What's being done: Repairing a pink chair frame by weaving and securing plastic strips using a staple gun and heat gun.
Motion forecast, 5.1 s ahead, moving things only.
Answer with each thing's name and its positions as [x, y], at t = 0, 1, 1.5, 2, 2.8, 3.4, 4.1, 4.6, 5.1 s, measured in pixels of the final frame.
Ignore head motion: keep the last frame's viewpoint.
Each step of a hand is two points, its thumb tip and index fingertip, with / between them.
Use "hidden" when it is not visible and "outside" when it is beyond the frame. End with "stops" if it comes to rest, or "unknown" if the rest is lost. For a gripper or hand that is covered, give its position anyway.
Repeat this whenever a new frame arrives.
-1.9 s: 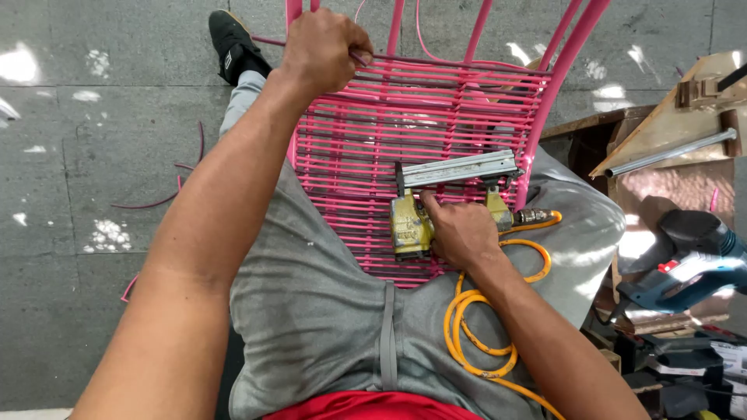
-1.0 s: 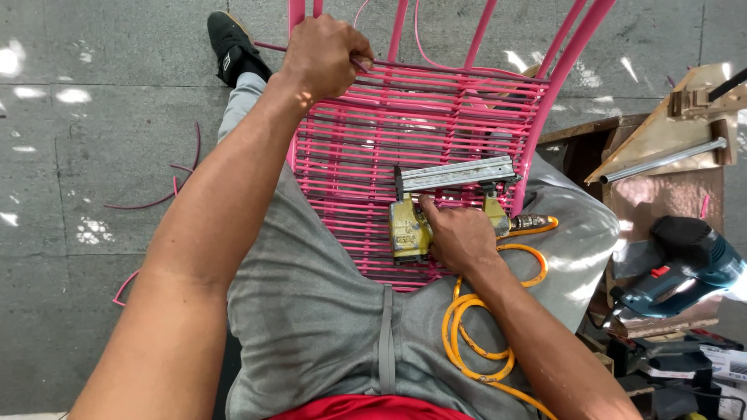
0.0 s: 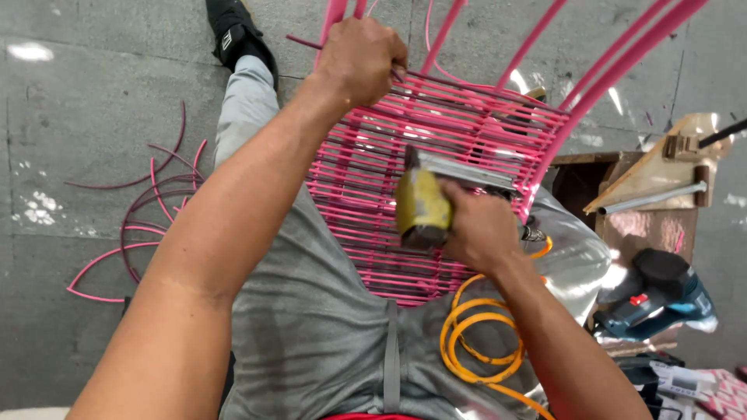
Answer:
pink woven chair frame: [438, 131] [409, 155] [407, 155] [406, 156] [404, 155] [451, 115] [449, 134] [469, 129] [458, 133]
yellow pneumatic staple gun: [444, 198] [412, 130] [408, 130] [408, 129] [406, 126] [419, 161] [461, 240] [507, 246] [507, 246]
dark purple plastic strip: [426, 79] [409, 78] [406, 78] [407, 76] [406, 75] [423, 78] [443, 86] [466, 81] [458, 86]
left hand: [388, 70]/[398, 69] [386, 73]/[395, 73] [388, 68]/[394, 72] [386, 69]/[393, 72] [386, 66]/[392, 69] [380, 65]/[390, 67] [389, 70]/[399, 70] [373, 56]/[386, 53] [351, 29]/[335, 49]
right hand: [434, 229]/[436, 183] [424, 166]/[432, 130] [424, 166]/[432, 127] [428, 166]/[430, 121] [425, 164]/[431, 117] [424, 194]/[439, 136] [436, 271]/[421, 218] [562, 309]/[564, 279] [594, 328]/[594, 302]

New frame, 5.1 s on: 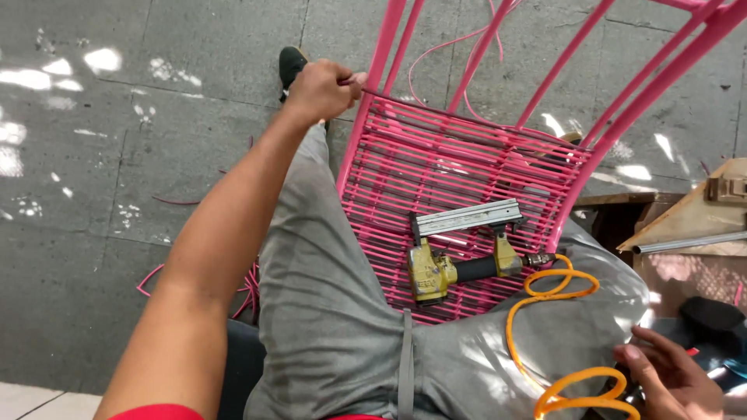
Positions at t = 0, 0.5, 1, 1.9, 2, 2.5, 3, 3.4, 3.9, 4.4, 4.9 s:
pink woven chair frame: [465, 157] [475, 163] [481, 155] [483, 159] [484, 161] [484, 156] [481, 153] [479, 150] [459, 153] [466, 152] [466, 152]
yellow pneumatic staple gun: [465, 251] [465, 251] [465, 251] [465, 251] [465, 251] [465, 251] [465, 251] [465, 251] [465, 251] [452, 243] [453, 241]
dark purple plastic strip: [461, 117] [475, 119] [487, 115] [488, 115] [489, 118] [490, 110] [487, 108] [486, 107] [464, 109] [470, 108] [472, 107]
left hand: [365, 78]/[355, 94] [379, 92]/[371, 110] [371, 84]/[377, 82] [397, 89]/[375, 95] [396, 88]/[378, 94] [397, 80]/[377, 88] [390, 75]/[373, 83] [384, 80]/[367, 89] [357, 83]/[349, 90] [368, 76]/[353, 87] [372, 77]/[354, 87]
right hand: [635, 362]/[636, 334] [631, 353]/[636, 338] [659, 374]/[669, 366] [634, 348]/[645, 341] [634, 348]/[642, 340] [645, 354]/[651, 343] [663, 354]/[670, 349] [675, 340]/[684, 339] [692, 321]/[701, 322] [463, 289]/[454, 251] [459, 284]/[443, 234]

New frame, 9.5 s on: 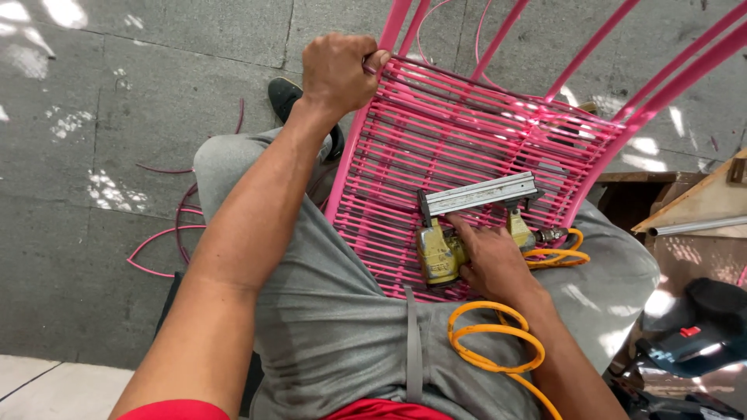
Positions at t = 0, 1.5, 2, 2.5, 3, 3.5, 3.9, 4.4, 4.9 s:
pink woven chair frame: [484, 138] [492, 132] [490, 139] [489, 138] [487, 140] [488, 137] [476, 137] [442, 163] [431, 165]
yellow pneumatic staple gun: [468, 229] [474, 227] [473, 229] [472, 228] [471, 228] [473, 227] [456, 221] [415, 113] [422, 106]
dark purple plastic strip: [493, 89] [497, 87] [497, 89] [497, 89] [498, 89] [494, 89] [480, 85] [466, 80] [459, 80]
left hand: [389, 51]/[373, 61] [385, 54]/[367, 65] [389, 53]/[375, 60] [391, 53]/[377, 61] [389, 50]/[375, 65] [388, 54]/[377, 64] [383, 54]/[374, 63] [383, 62]/[375, 72] [369, 67]/[373, 80]
right hand: [465, 268]/[453, 215] [478, 266]/[459, 211] [471, 273]/[452, 211] [468, 269]/[455, 215] [468, 270]/[455, 215] [470, 269]/[456, 219] [467, 254]/[448, 205] [417, 144]/[412, 120] [422, 137]/[423, 120]

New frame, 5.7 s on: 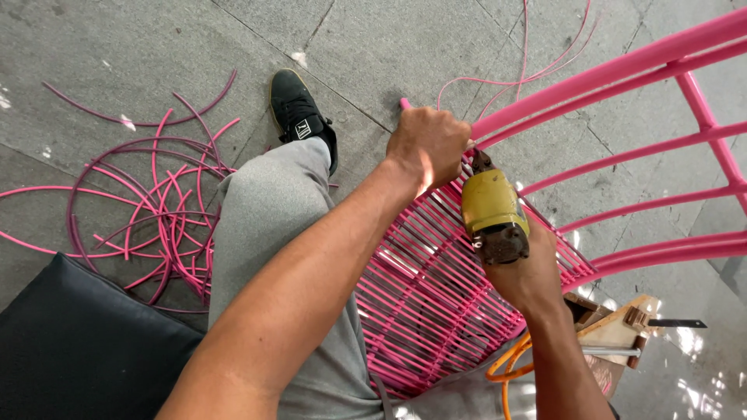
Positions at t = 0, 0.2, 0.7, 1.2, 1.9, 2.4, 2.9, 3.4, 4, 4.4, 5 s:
pink woven chair frame: [467, 259] [468, 258] [469, 258] [470, 257] [468, 258] [468, 259] [467, 259] [473, 249] [521, 227] [507, 211] [510, 204]
yellow pneumatic staple gun: [495, 210] [495, 208] [496, 207] [499, 206] [498, 208] [496, 209] [494, 207] [488, 200] [455, 298] [467, 294] [473, 285]
dark purple plastic strip: [531, 207] [532, 206] [533, 204] [534, 204] [533, 201] [533, 203] [533, 201] [525, 186] [550, 194] [550, 201] [550, 201]
left hand: [465, 141]/[436, 153] [469, 137]/[450, 146] [469, 139]/[448, 146] [473, 135]/[452, 142] [471, 133]/[457, 140] [461, 132]/[442, 144] [475, 135]/[459, 139] [479, 134]/[462, 130] [498, 149]/[475, 123] [434, 157]/[425, 149] [473, 217]/[486, 199]
right hand: [484, 237]/[490, 220] [481, 232]/[489, 213] [485, 230]/[490, 215] [489, 235]/[492, 215] [482, 231]/[490, 210] [486, 236]/[494, 217] [482, 233]/[489, 211] [482, 231]/[499, 194] [424, 329]/[441, 274] [435, 334]/[457, 292] [478, 301]/[493, 280]

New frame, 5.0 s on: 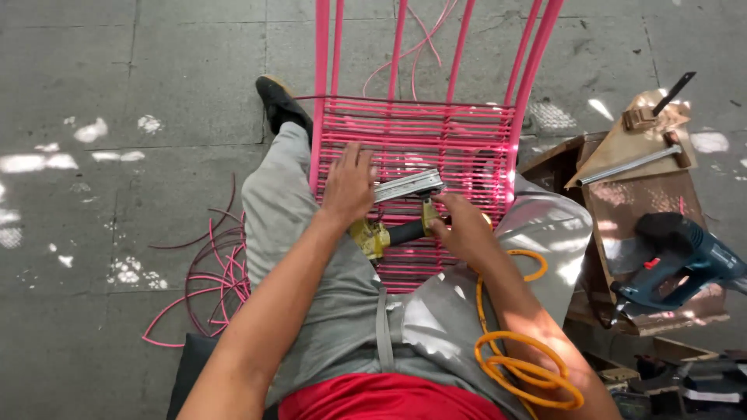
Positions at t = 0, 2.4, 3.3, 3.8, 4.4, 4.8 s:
pink woven chair frame: [414, 138] [420, 155] stops
yellow pneumatic staple gun: [397, 216] hidden [432, 245] stops
long pink plastic strip: hidden [162, 305] [341, 366] [350, 340] [331, 320] [335, 313]
left hand: [373, 171]/[371, 152] [201, 194]/[196, 182] [477, 225]/[466, 216] [492, 223]/[486, 212] [486, 213]/[480, 210] [496, 223]/[488, 216]

